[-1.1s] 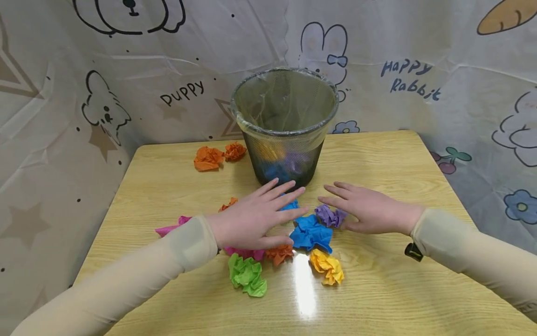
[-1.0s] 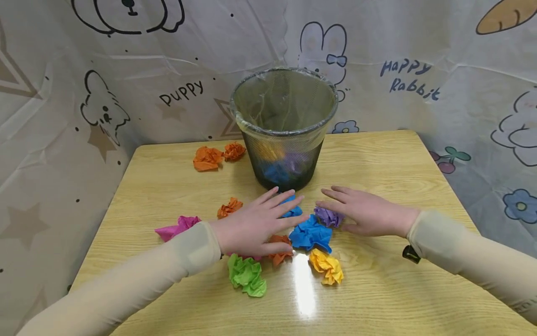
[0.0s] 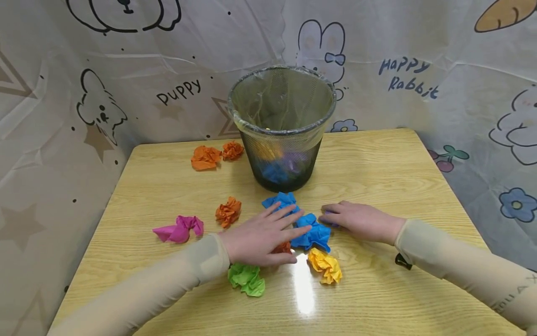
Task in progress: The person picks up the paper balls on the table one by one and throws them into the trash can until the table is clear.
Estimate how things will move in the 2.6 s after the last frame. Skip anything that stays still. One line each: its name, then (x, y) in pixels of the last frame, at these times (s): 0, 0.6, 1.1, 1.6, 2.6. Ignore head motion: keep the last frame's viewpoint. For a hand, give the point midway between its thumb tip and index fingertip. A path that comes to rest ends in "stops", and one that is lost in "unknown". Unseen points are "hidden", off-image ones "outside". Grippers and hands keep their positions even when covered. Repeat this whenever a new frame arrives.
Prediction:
purple paper ball: (329, 218) (334, 223) (345, 210) (358, 185) hidden
left hand: (298, 240) (301, 241) (303, 233) (315, 219) unknown
right hand: (319, 220) (323, 221) (330, 209) (342, 185) unknown

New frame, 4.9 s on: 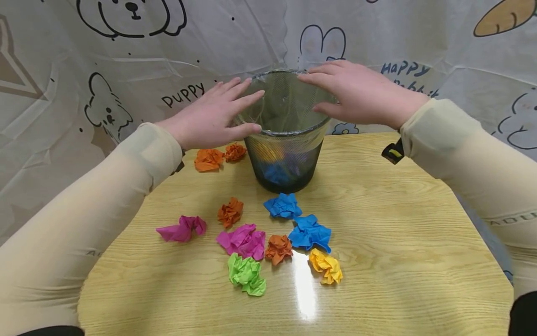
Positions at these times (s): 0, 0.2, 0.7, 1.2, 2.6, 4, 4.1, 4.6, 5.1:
yellow paper ball: (326, 267) (326, 267) (326, 267) (326, 267) (320, 266) (343, 224) (346, 219) (365, 186) (377, 154)
left hand: (256, 113) (269, 125) unknown
right hand: (301, 97) (313, 109) (331, 157) (322, 226) (311, 268) (332, 226) (334, 222) (348, 192) (357, 160)

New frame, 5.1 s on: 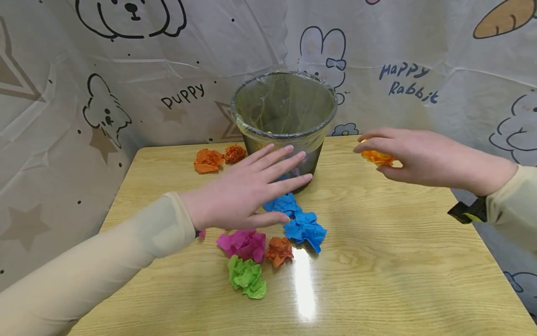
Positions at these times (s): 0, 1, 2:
yellow paper ball: (378, 155) (354, 93) hidden
left hand: (293, 197) (245, 121) unknown
right hand: (358, 162) (331, 100) unknown

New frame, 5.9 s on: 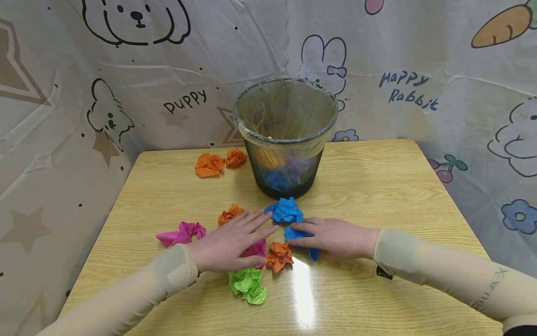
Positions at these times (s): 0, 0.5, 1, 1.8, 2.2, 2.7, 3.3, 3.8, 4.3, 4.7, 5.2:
large blue paper ball: (302, 239) (305, 238) (308, 234) (310, 231) (321, 217) (336, 195) (362, 147) (356, 106) (314, 90) (306, 94) (295, 138)
left hand: (267, 240) (268, 241) (269, 241) (271, 236) (277, 228) (292, 223) (298, 186) (269, 139) (235, 116) (232, 109) (236, 112)
right hand: (295, 244) (298, 240) (302, 237) (307, 231) (315, 219) (329, 198) (357, 153) (350, 115) (309, 98) (298, 100) (297, 99)

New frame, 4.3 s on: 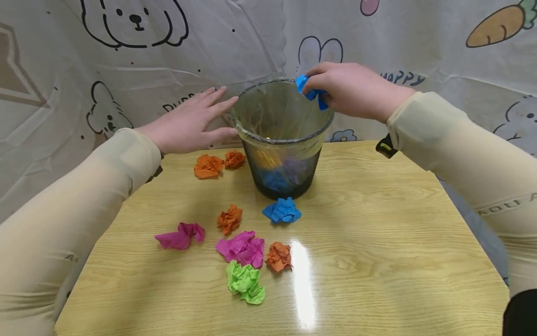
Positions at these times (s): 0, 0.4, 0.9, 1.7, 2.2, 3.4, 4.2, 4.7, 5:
large blue paper ball: (311, 91) (304, 95) (293, 138) hidden hidden hidden hidden hidden hidden
right hand: (307, 99) (295, 101) (295, 99) (283, 100) (266, 170) (273, 256) (271, 260) (274, 259) (275, 262)

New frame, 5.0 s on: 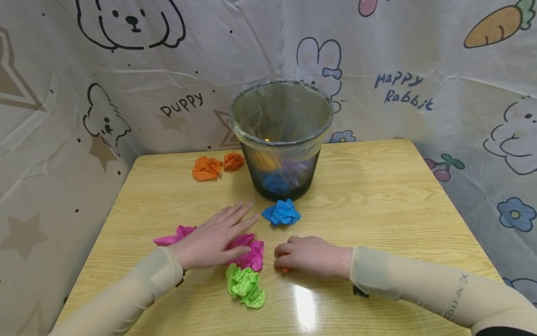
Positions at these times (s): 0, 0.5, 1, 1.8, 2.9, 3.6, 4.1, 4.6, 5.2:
orange paper ball: (284, 267) (285, 267) (289, 251) (306, 200) (322, 120) (303, 110) (294, 118) (279, 141) (279, 141)
left hand: (250, 230) (251, 231) (252, 226) (251, 206) unknown
right hand: (274, 264) (276, 265) (280, 250) (297, 206) (313, 127) (295, 113) (284, 120) (281, 119) (270, 119)

